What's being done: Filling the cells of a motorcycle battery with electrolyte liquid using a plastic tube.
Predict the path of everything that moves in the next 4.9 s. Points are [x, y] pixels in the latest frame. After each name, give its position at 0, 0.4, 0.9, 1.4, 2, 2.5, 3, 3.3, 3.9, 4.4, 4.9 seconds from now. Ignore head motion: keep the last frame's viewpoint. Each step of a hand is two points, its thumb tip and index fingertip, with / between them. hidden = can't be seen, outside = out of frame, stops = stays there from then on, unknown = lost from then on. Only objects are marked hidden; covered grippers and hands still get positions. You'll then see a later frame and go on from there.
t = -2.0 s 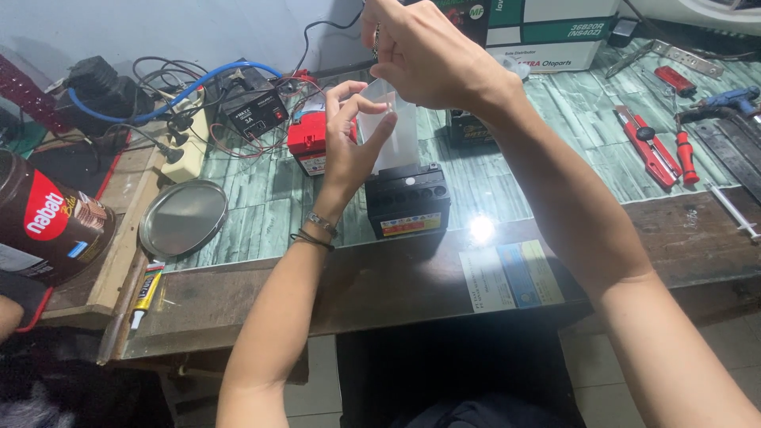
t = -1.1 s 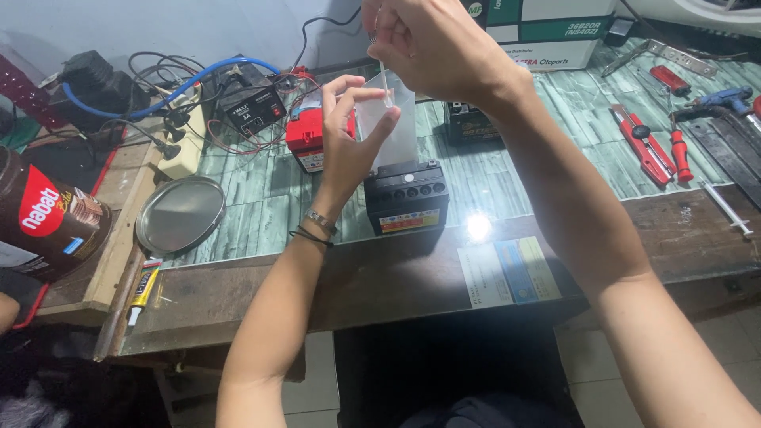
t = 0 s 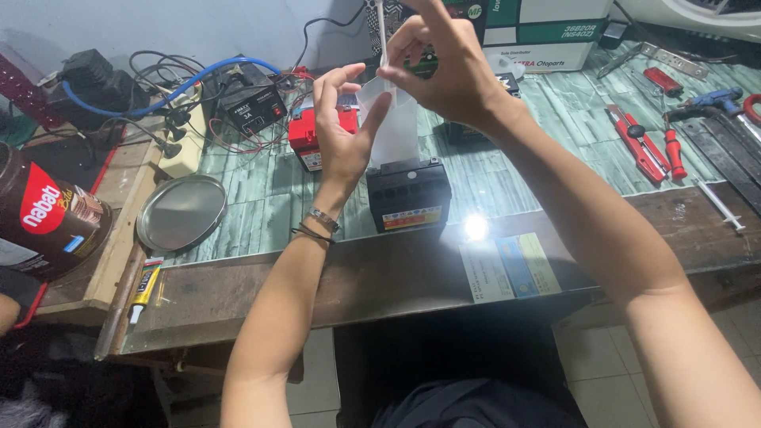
thin clear plastic syringe: [384, 62] [465, 29] [509, 50] [465, 97] [434, 124] [410, 142] [429, 137] [426, 141] [428, 144] [427, 148] [425, 150]
left hand: [387, 96]/[362, 68] [361, 88]/[373, 78] [351, 105]/[360, 94] [365, 112]/[367, 107] [369, 114]/[367, 108] stops
right hand: [377, 70]/outside [463, 18]/outside [493, 51]/outside [447, 109]/[517, 16] [421, 145]/[454, 58] [398, 162]/[410, 89] [413, 157]/[446, 80] [412, 158]/[439, 89] [413, 161]/[442, 93] [421, 154]/[436, 94] [419, 155]/[429, 107]

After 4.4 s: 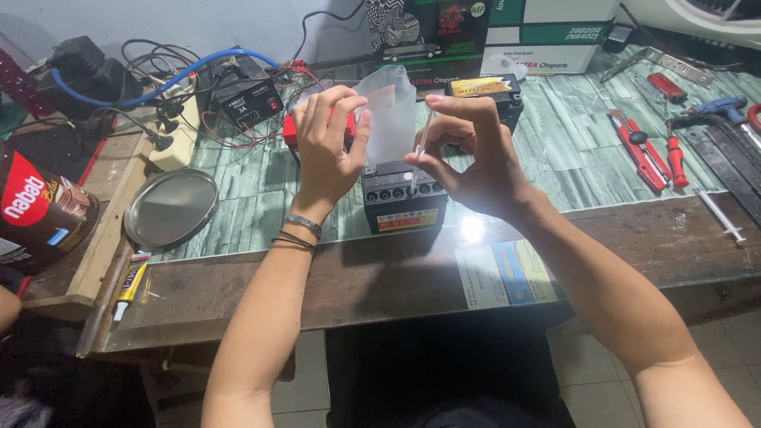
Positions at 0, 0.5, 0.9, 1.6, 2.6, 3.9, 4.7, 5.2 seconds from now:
thin clear plastic syringe: [421, 151] [419, 153] [417, 155] [416, 159] [477, 89] [371, 103] stops
right hand: [416, 156]/[432, 94] [413, 157]/[425, 108] [414, 157]/[419, 119] [412, 159]/[411, 142] [489, 60]/[530, 56] [368, 105]/[390, 95] [376, 92]/[386, 101] [369, 102]/[388, 103]

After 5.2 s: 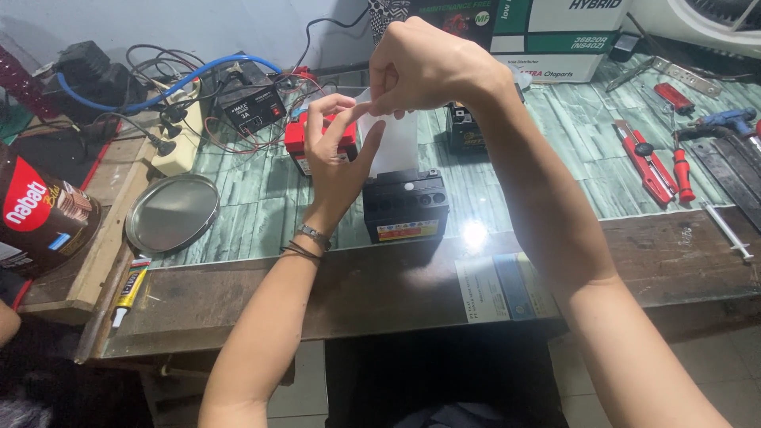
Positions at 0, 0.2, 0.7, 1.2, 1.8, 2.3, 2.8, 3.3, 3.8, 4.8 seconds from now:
left hand: [380, 123]/[372, 107] [382, 121]/[375, 114] [380, 121]/[378, 111] [382, 122]/[380, 116] [384, 122]/[381, 115] [384, 121]/[382, 116] stops
right hand: [372, 113]/[391, 114] [360, 119]/[385, 116] [360, 118]/[384, 114] [363, 119]/[381, 111] [362, 114]/[381, 106] [375, 101]/[378, 91] [380, 84]/[375, 79] [393, 69]/[374, 69] [382, 70]/[370, 60] [376, 61]/[367, 51]

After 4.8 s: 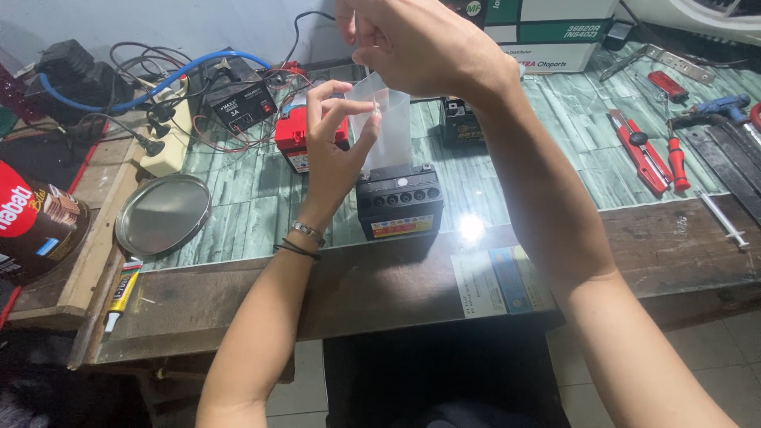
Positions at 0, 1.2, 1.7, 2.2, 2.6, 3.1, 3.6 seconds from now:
thin clear plastic syringe: [375, 97] [374, 98] [373, 95] [368, 92] [349, 89] [356, 95] [352, 90]
left hand: [376, 116]/[375, 115] [376, 115]/[374, 113] [377, 114]/[374, 110] [372, 113]/[370, 112] [356, 103]/[355, 101] stops
right hand: [365, 53]/[355, 43] [370, 52]/[379, 60] [367, 51]/[358, 44] [357, 41]/[356, 37] [351, 107]/[336, 46] [356, 108]/[367, 75] [340, 107]/[343, 57]

